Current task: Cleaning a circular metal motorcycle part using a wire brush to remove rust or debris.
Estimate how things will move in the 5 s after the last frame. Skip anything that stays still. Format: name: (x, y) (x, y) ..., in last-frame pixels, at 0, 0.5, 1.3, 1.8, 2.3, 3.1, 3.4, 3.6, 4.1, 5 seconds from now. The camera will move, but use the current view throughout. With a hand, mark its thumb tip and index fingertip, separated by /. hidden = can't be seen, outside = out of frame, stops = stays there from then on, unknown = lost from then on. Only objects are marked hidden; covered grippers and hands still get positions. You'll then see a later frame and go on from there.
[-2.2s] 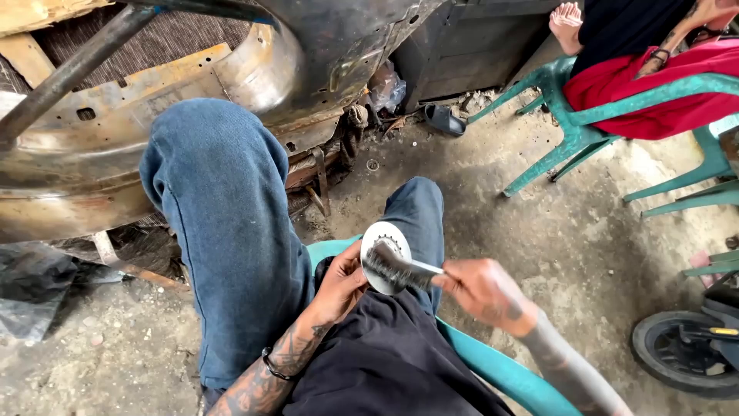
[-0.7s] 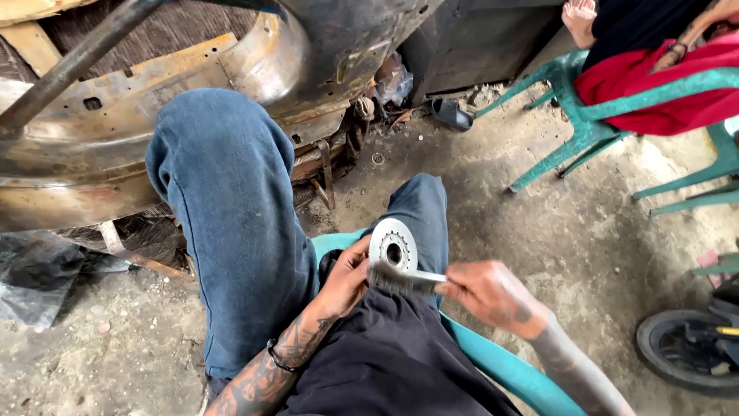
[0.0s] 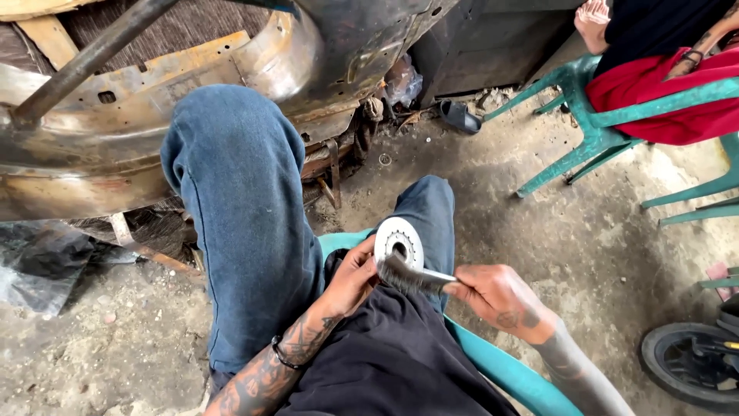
wire brush with red handle: (427, 277) (428, 277) (431, 272) (435, 269) (437, 260) (440, 244) (440, 246) (435, 252) (429, 274) (441, 244)
left hand: (378, 251)/(397, 219) (380, 260)/(398, 230) (383, 265)/(403, 240) (386, 271)/(407, 242) (388, 267)/(406, 244) (387, 265)/(407, 241) (383, 262)/(401, 242) (384, 264)/(405, 239) (385, 258)/(402, 228) (381, 263)/(397, 231)
right hand: (447, 280)/(472, 299) (447, 290)/(472, 300) (452, 284)/(468, 297) (450, 282)/(466, 291) (454, 277)/(473, 289) (456, 261)/(483, 277) (455, 263)/(482, 277) (451, 269)/(477, 285) (446, 279)/(471, 296) (458, 264)/(478, 278)

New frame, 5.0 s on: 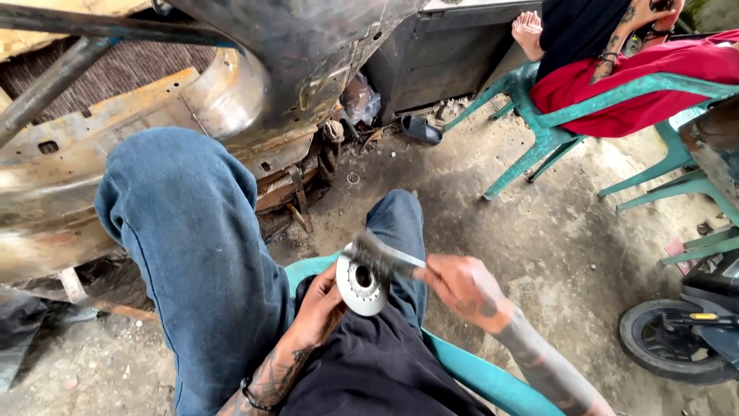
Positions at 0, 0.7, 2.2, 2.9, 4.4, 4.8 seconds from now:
wire brush with red handle: (401, 259) (392, 279) (388, 307) (394, 290) (728, 152) (581, 159)
right hand: (419, 277)/(441, 288) (409, 291)/(433, 299) (409, 317)/(433, 317) (409, 296)/(434, 307) outside/(680, 111) (559, 223)/(535, 180)

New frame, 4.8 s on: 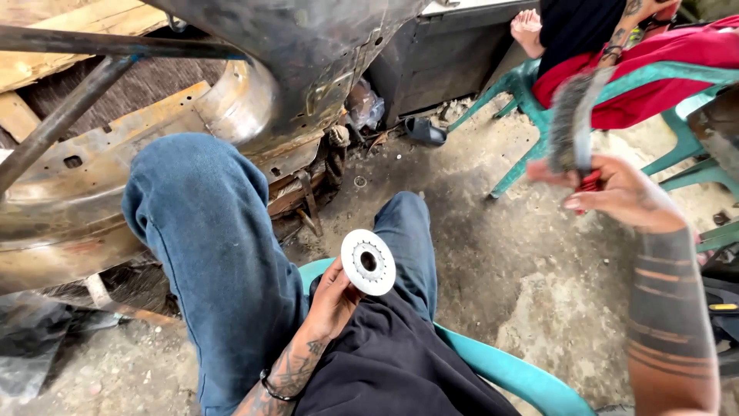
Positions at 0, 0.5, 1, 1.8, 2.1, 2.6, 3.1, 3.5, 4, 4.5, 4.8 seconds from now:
round silver metal pulley: (367, 262) (370, 266) (373, 270) (371, 269) (369, 269) (368, 264) (366, 262) (373, 273) (373, 268) (366, 266) (372, 277)
wire brush with red handle: (580, 141) (406, 266) (399, 277) (398, 275) (398, 259) (394, 277) (388, 288) (399, 261) (395, 286) (393, 282) (397, 252)
left hand: (348, 272)/(359, 246) (354, 272)/(361, 243) (357, 277)/(366, 244) (354, 276)/(369, 245) (352, 276)/(365, 243) (351, 274)/(359, 240) (351, 274)/(363, 244) (359, 280)/(366, 247) (356, 285)/(370, 256) (350, 274)/(365, 245) (359, 278)/(369, 258)
right hand: (562, 205)/(537, 165) (426, 275)/(428, 294) (425, 285)/(433, 306) (422, 279)/(428, 300) (423, 266)/(427, 288) (417, 281)/(421, 297) (413, 294)/(423, 309) (423, 269)/(435, 290) (417, 294)/(432, 307) (415, 290)/(429, 304) (414, 262)/(428, 279)

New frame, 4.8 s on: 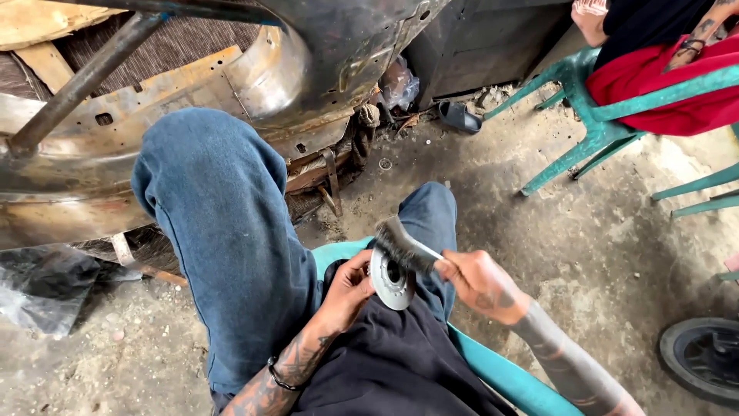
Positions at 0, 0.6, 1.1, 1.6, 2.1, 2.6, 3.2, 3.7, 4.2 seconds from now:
round silver metal pulley: (391, 275) (389, 263) (390, 265) (389, 261) (388, 268) (387, 269) (390, 258) (388, 262) (387, 266)
wire brush with red handle: (420, 251) (407, 276) (410, 280) (412, 264) (414, 256) (414, 251) (408, 276) (411, 268) (411, 262)
left hand: (377, 275)/(390, 254) (368, 274)/(388, 244) (374, 266)/(393, 247) (374, 263)/(387, 232) (374, 266)/(390, 237) (371, 266)/(385, 237) (369, 273)/(385, 241) (368, 268)/(385, 238) (372, 265)/(386, 235)
right hand: (438, 264)/(449, 283) (429, 291)/(446, 296) (426, 287)/(443, 302) (429, 280)/(444, 293) (431, 276)/(446, 289) (430, 272)/(445, 283) (428, 291)/(444, 297) (431, 278)/(443, 296) (428, 277)/(444, 288)

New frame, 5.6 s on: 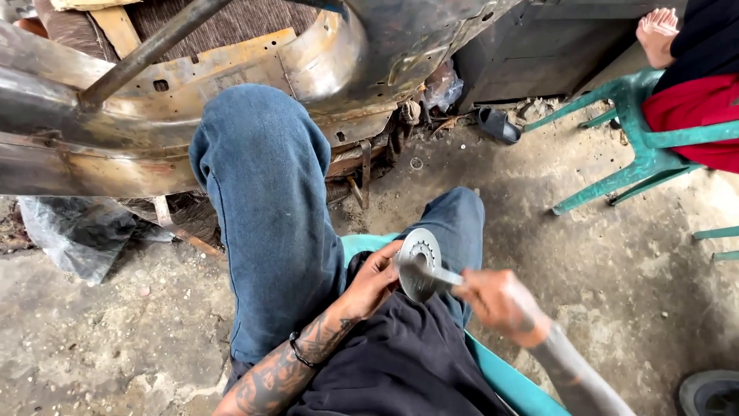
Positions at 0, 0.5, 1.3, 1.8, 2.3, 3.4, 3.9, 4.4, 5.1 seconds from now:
round silver metal pulley: (420, 262) (422, 262) (421, 262) (418, 262) (418, 260) (417, 257) (408, 256) (397, 264) (398, 276)
wire brush with red handle: (440, 276) (443, 276) (443, 274) (447, 266) (455, 245) (462, 242) (446, 275) (447, 246) (432, 275)
left hand: (398, 265)/(420, 243) (403, 267)/(421, 243) (402, 265)/(419, 243) (401, 262)/(417, 241) (405, 262)/(416, 242) (401, 254)/(415, 232) (392, 249)/(403, 233) (381, 250)/(399, 250) (387, 256)/(398, 247)
right hand: (459, 285)/(471, 303) (458, 286)/(466, 301) (463, 287)/(459, 298) (466, 278)/(460, 292) (473, 261)/(489, 277) (481, 260)/(482, 285) (468, 287)/(474, 303) (469, 260)/(486, 272) (447, 286)/(459, 289)

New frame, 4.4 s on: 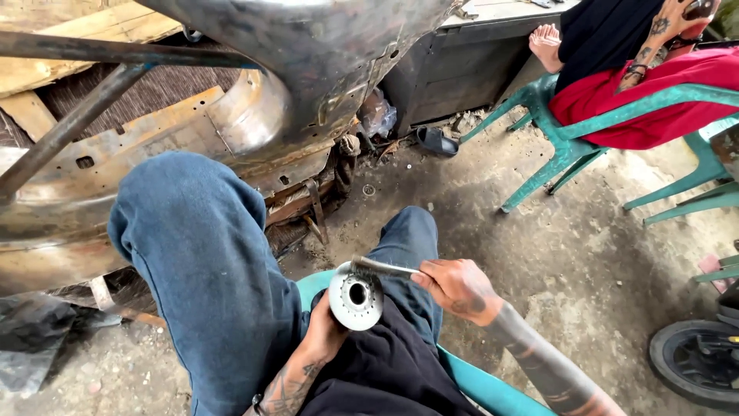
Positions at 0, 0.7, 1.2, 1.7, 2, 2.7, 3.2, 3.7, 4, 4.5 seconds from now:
round silver metal pulley: (356, 296) (360, 308) (360, 309) (368, 312) (358, 305) (353, 299) stops
wire brush with red handle: (395, 269) (388, 300) (391, 281) (401, 266) (382, 293) (379, 287) (383, 275) (381, 280) (384, 268) (382, 272)
right hand: (416, 278)/(436, 286) (403, 307)/(416, 308) (407, 291)/(421, 293) (420, 275)/(439, 280) (400, 300)/(418, 300) (396, 295)/(411, 295) (399, 286)/(419, 290) (394, 292)/(412, 294) (401, 279)/(423, 284) (402, 285)/(416, 290)

